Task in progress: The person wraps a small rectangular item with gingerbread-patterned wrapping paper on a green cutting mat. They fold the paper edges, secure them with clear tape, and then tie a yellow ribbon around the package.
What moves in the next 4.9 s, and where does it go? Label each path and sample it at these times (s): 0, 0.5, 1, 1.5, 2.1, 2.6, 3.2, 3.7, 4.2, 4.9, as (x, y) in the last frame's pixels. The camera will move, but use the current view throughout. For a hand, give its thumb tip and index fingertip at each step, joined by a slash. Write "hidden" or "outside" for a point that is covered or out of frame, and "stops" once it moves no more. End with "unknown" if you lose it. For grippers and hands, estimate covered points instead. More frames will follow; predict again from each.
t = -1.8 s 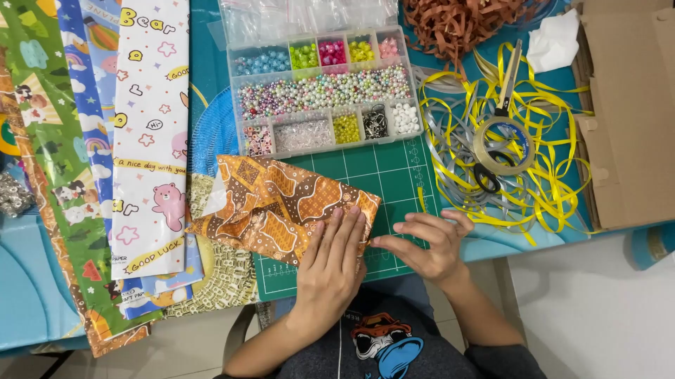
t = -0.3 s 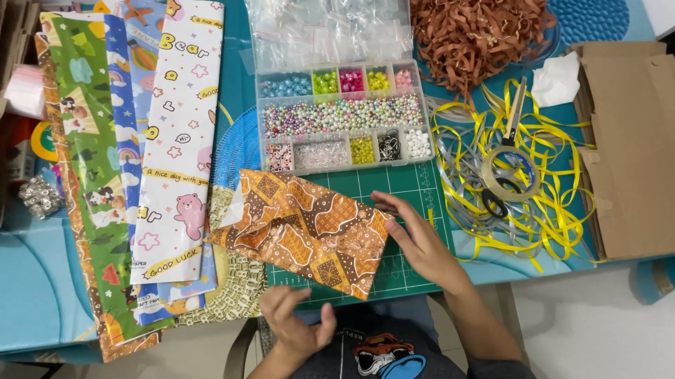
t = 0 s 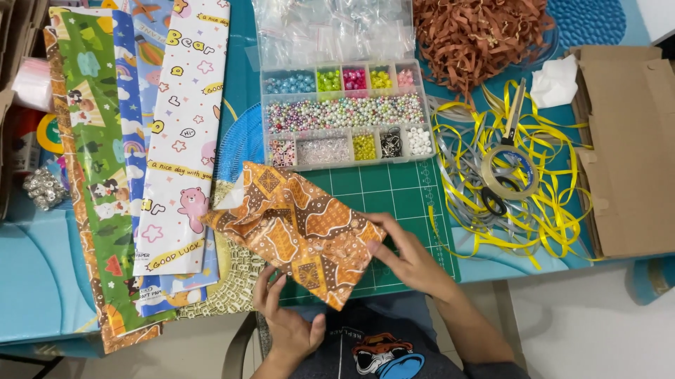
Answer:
package in orange gingerbread-patterned wrapping paper: (301, 232) (364, 195) (382, 221) (365, 245) (354, 227) (344, 227) (346, 232) (345, 230) (341, 225) (339, 227)
left hand: (319, 315)/(281, 281) (305, 278)/(302, 250) (346, 294)/(323, 222) (366, 307)/(336, 220) (374, 278)/(336, 190) (386, 297)/(395, 220) (392, 281)/(387, 231) (386, 278)/(387, 231) (376, 274)/(389, 220) (383, 266)/(386, 250)
right hand: (369, 244)/(358, 221) (374, 281)/(400, 241) (376, 302)/(373, 286) (444, 233)/(430, 215) (403, 230)/(420, 228) (393, 229)/(399, 227) (392, 204)/(385, 178) (411, 177)/(409, 163) (406, 259)/(391, 228) (406, 263)/(403, 256)

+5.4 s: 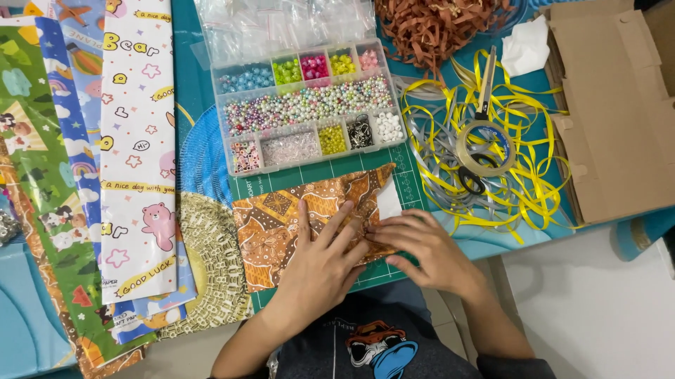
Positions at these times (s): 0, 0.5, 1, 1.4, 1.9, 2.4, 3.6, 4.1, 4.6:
left hand: (365, 267)/(362, 247) (364, 269)/(360, 249) (363, 268)/(359, 250) (364, 268)/(359, 249) (369, 274)/(362, 234) (364, 269)/(362, 246) (371, 274)/(364, 265) (361, 268)/(363, 255) (373, 267)/(361, 265)
right hand: (384, 262)/(372, 238) (355, 206)/(352, 203) (369, 203)/(353, 191) (379, 276)/(365, 226) (378, 296)/(367, 236) (372, 277)/(372, 262) (371, 279)/(372, 263) (387, 259)/(385, 251) (388, 242)/(384, 238)

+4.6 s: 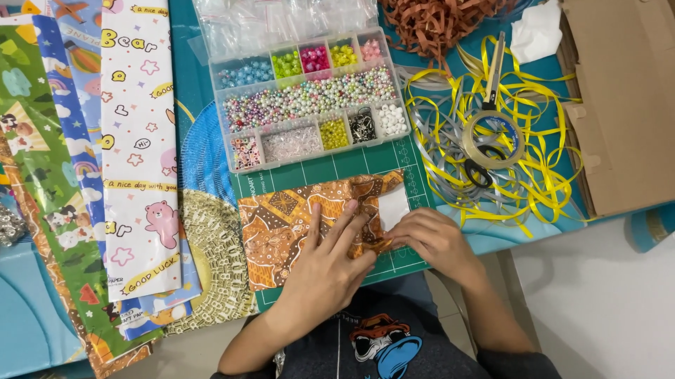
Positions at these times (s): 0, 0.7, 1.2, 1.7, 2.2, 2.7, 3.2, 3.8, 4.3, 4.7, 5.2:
package in orange gingerbread-patterned wrapping paper: (315, 230) (313, 231) (313, 232) (314, 230) (314, 230) (308, 231) (290, 245) (293, 233) (329, 235) (335, 238) (337, 238)
left hand: (375, 266)/(363, 263) (373, 264)/(363, 218) (372, 258)/(353, 208) (372, 260)/(363, 232) (370, 250)/(364, 238) (371, 255)/(357, 206) (214, 305)/(192, 301) (243, 254)/(207, 246) (283, 257)/(253, 234) (281, 258)/(249, 237) (283, 259)/(262, 241)
right hand: (391, 240)/(387, 235) (384, 241)/(385, 236) (368, 223)/(371, 225) (380, 228)/(375, 225) (372, 228)/(370, 230) (369, 221)/(365, 214) (371, 238)/(351, 241) (287, 306)/(235, 222) (337, 310)/(290, 230) (273, 247)/(284, 228) (278, 248)/(283, 241)

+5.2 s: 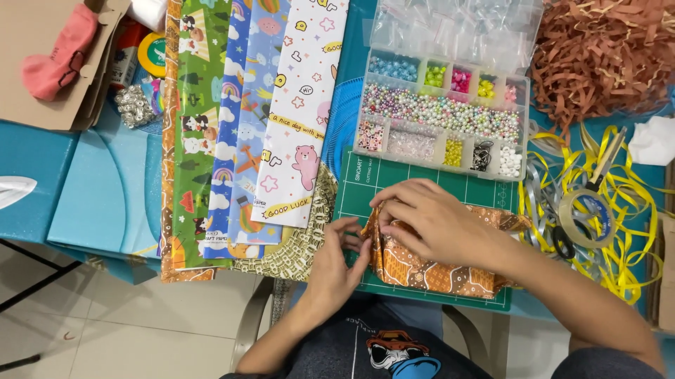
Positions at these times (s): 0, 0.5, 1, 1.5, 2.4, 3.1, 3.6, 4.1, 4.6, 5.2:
package in orange gingerbread-patterned wrapping paper: (438, 246) (439, 248) (442, 249) (445, 257) (448, 252) (464, 247) (430, 243) (402, 237) (395, 239) (391, 236)
left hand: (370, 245)/(355, 221) (381, 247)/(378, 238) (370, 266)/(378, 239) (384, 273)/(399, 214) (397, 282)/(390, 209) (435, 316)/(445, 335) (447, 363)/(451, 348) (478, 310)/(467, 253) (454, 289)/(457, 256) (459, 284)/(458, 252)
right hand: (384, 233)/(385, 229) (390, 230)/(388, 228) (392, 241)/(390, 240) (394, 264)/(393, 260) (509, 274)/(561, 275) (511, 296)/(593, 271) (498, 213)/(549, 172) (469, 239)/(500, 208) (456, 258)/(484, 224) (500, 256)/(540, 245)

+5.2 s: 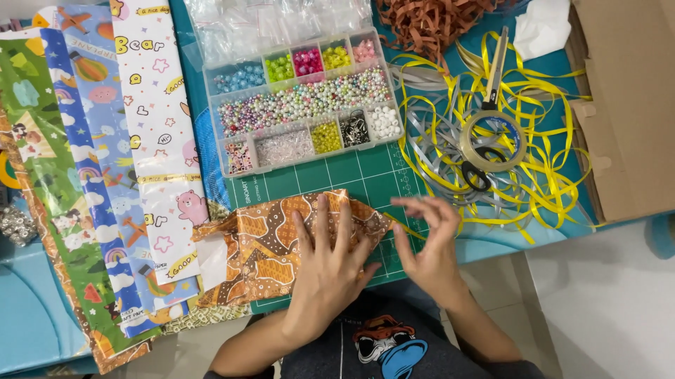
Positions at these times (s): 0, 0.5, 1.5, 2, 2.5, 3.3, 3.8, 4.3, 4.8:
package in orange gingerbread-patterned wrapping paper: (290, 247) (290, 246) (280, 229) (279, 228) stops
left hand: (378, 265)/(361, 236) (374, 268)/(360, 236) (336, 245)/(335, 220) (349, 257)/(344, 227) (345, 254)/(342, 229) (343, 255)/(341, 228) (344, 256)/(341, 227) (345, 255)/(341, 227) (342, 260)/(336, 231)
right hand: (397, 225)/(420, 203) (383, 223)/(401, 199) (390, 268)/(399, 277) (376, 261)/(361, 251) (374, 256)/(365, 250) (366, 258)/(371, 257) (356, 249)/(358, 256) (351, 249)/(352, 246) (350, 253)/(351, 243)

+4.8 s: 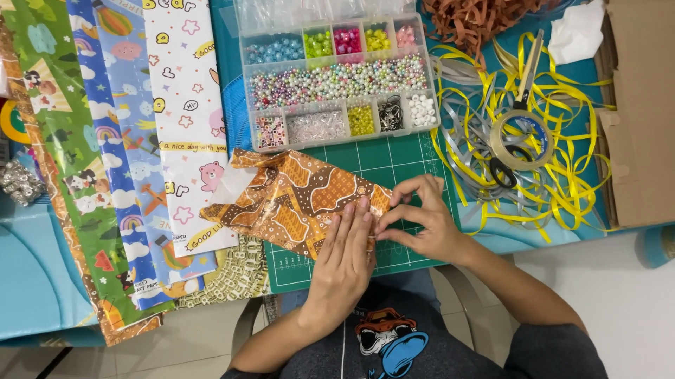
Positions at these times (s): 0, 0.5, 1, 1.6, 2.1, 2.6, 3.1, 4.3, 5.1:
package in orange gingerbread-patterned wrapping paper: (304, 204) (303, 207) (301, 206) (291, 216) (367, 186) (348, 198) (345, 223) (340, 209) (340, 209)
left hand: (369, 242)/(368, 213) (371, 242)/(369, 216) (374, 238)/(366, 222) (307, 296)/(277, 261) (289, 282)/(297, 252) (331, 268)/(287, 198) (342, 308)/(318, 217) (412, 246)/(379, 210) (416, 257)/(394, 176)
right hand: (377, 236)/(378, 227) (371, 232)/(376, 222) (364, 217)/(362, 184) (353, 214)/(336, 185) (386, 259)/(424, 208) (377, 285)/(373, 244) (433, 251)/(429, 238) (404, 169)/(397, 140) (437, 159)/(428, 149)

